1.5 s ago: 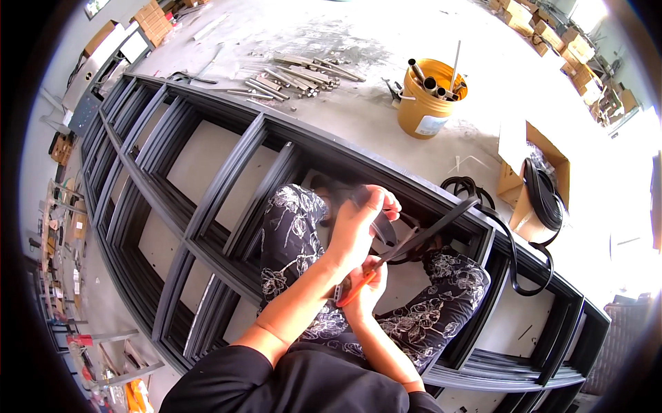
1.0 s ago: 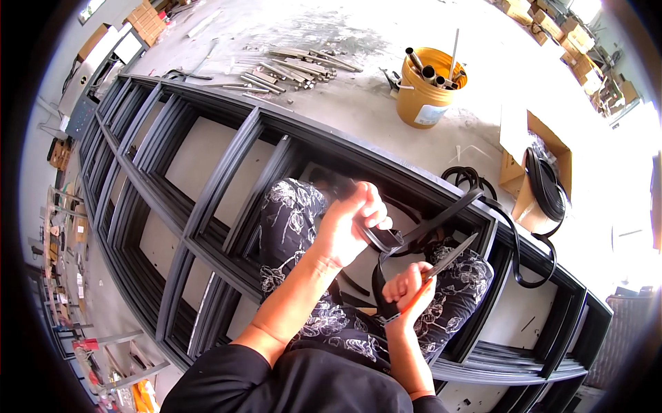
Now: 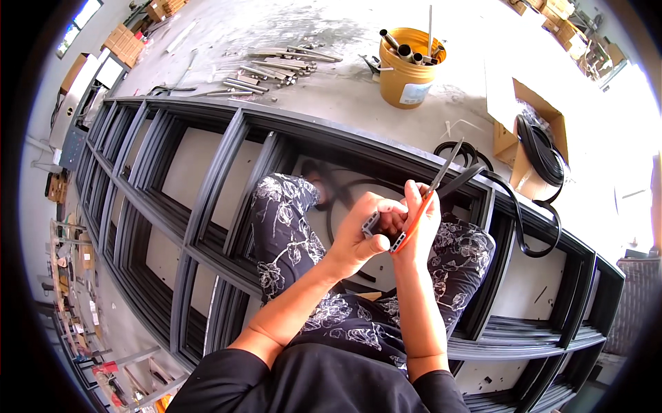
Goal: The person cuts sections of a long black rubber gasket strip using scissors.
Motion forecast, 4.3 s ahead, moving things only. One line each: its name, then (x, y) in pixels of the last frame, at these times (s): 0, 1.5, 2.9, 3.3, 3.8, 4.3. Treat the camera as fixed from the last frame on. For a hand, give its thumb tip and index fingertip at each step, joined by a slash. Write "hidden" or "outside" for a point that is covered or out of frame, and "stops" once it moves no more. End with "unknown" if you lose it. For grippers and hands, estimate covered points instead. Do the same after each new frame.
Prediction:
orange and yellow scissors: (428, 194) (395, 255) (353, 191) (342, 228) (402, 197) (363, 215)
long black rubber gasket strip: (471, 172) (456, 180) (448, 168) (438, 169) (451, 166) (437, 164)
bundle of cut black rubber strips: (376, 223) (356, 231) (204, 201) (262, 91) (264, 156) (244, 242)
left hand: (385, 248)/(396, 211) (364, 210)/(364, 221) unknown
right hand: (413, 181)/(414, 190) (366, 260)/(385, 240) (334, 218)/(345, 167) (327, 252)/(339, 210) (407, 205)/(411, 190) (363, 224)/(373, 211)

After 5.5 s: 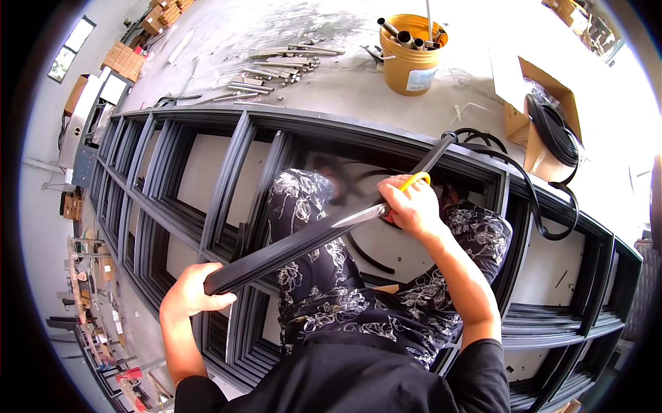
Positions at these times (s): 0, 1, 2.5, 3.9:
orange and yellow scissors: (384, 209) (378, 229) (359, 268) (461, 227)
long black rubber gasket strip: (440, 148) (438, 154) (416, 158) (444, 146)
bundle of cut black rubber strips: (284, 251) (330, 237) (311, 249) (333, 39)
left hand: (235, 300)/(230, 286) (362, 241)/(361, 237) (323, 264)/(323, 248) unknown
right hand: (385, 204)/(388, 193) (382, 228)/(382, 212) (347, 278)/(349, 273) (455, 222)/(441, 223)

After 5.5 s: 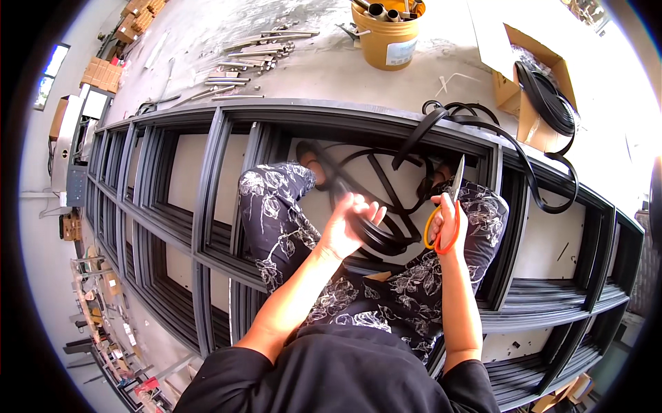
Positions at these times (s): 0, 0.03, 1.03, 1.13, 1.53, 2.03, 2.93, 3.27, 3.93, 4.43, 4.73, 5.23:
orange and yellow scissors: (452, 200) (452, 201) (446, 198) (446, 201) (444, 201) (435, 204) (423, 134) (413, 130) (368, 267) (462, 197) (457, 186) (616, 223)
long black rubber gasket strip: (432, 118) (432, 118) (432, 118) (432, 118) (432, 118) (432, 118) (435, 117) (433, 109) (426, 102) (361, 175) (333, 135) (438, 111)
bundle of cut black rubber strips: (378, 237) (377, 237) (98, 305) (136, 328) (216, 325) (237, 313) hidden hidden hidden hidden hidden hidden
right hand: (445, 196)/(435, 200) (445, 196)/(435, 200) (443, 188)/(431, 195) (443, 188)/(431, 196) (434, 198)/(428, 203) (423, 200)/(422, 203) (411, 129)/(427, 134) (388, 131)/(396, 126) (349, 288)/(353, 259) (448, 201)/(450, 178) (448, 171)/(447, 162) (628, 214)/(625, 212)

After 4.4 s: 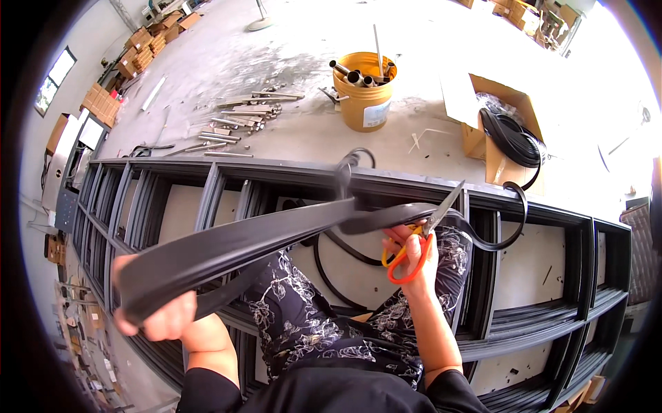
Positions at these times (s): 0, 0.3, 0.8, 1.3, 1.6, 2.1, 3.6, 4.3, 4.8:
orange and yellow scissors: (424, 231) (419, 223) (585, 225) (609, 264) (632, 180) (536, 229) (452, 333) (455, 339) (451, 343)
long black rubber gasket strip: (336, 212) (316, 185) (392, 164) (431, 190) (438, 180) (504, 179) (463, 203) (463, 202) (458, 195)
left hand: (125, 331)/(140, 327) (125, 275)/(154, 192) (121, 130)/(128, 130) (143, 91)/(151, 91) (201, 8)/(222, 10) (513, 61)/(518, 73) (466, 210)/(458, 208) (467, 219)/(455, 228) (466, 219)/(452, 221)
right hand: (411, 235)/(413, 218) (409, 211)/(409, 205) (596, 213)/(592, 212) (612, 247)/(609, 251) (620, 163)/(617, 161) (522, 227)/(527, 210) (443, 338)/(455, 331) (448, 347)/(459, 340) (445, 347)/(456, 342)

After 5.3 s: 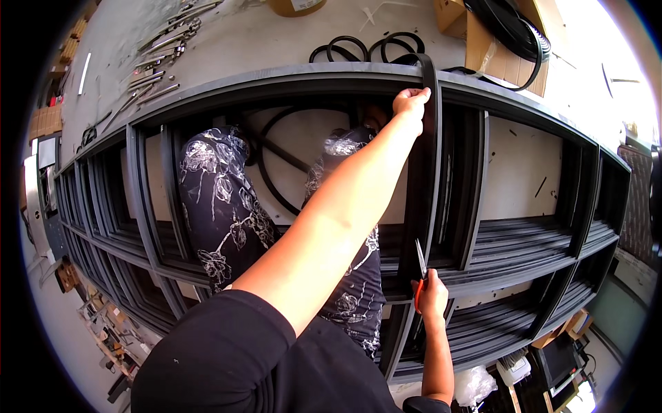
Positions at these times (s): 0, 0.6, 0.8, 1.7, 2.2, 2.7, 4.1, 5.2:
orange and yellow scissors: (422, 277) (424, 279) (425, 277) (349, 267) (307, 267) (308, 261) (309, 259) (321, 266)
long black rubber gasket strip: (430, 83) (434, 81) (431, 82) (277, 162) (244, 156) (245, 166) (274, 149) (280, 145)
left hand: (429, 87)/(424, 92) (431, 87)/(432, 90) (430, 86)/(429, 90) (245, 235)/(259, 229) (227, 236)/(234, 234) (239, 231)/(246, 226) (254, 241)/(258, 238) (275, 215)/(296, 237)
right hand: (414, 282)/(428, 281) (416, 285)/(429, 281) (416, 284)/(429, 279) (334, 295)/(342, 262) (296, 289)/(302, 267) (290, 288)/(298, 252) (296, 277)/(309, 261) (312, 284)/(329, 270)

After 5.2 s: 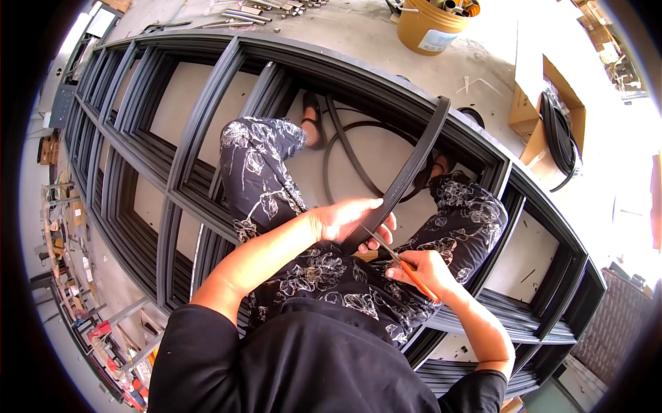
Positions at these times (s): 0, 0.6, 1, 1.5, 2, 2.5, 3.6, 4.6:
orange and yellow scissors: (399, 261) (440, 214) (425, 193) (384, 210) (396, 212) (393, 211) (417, 191) (341, 203)
long black rubber gasket strip: (422, 150) (420, 149) (426, 149) (414, 142) (421, 145) (419, 143) (423, 142) (385, 113)
short black rubber strip: hidden hidden hidden hidden (352, 212) (365, 184) (396, 155) hidden
left hand: (381, 202)/(392, 228) (384, 196)/(392, 223) (353, 172)/(375, 198) (346, 180)/(348, 175) (352, 217)/(363, 218) (356, 200)/(373, 203) (370, 252)/(377, 238) (303, 166)/(315, 173)
right hand: (388, 274)/(400, 268) (428, 205)/(426, 210) (405, 186)/(409, 187) (371, 201)/(373, 201) (385, 206)/(388, 204) (379, 210)/(381, 206) (435, 176)/(403, 174) (312, 206)/(323, 189)

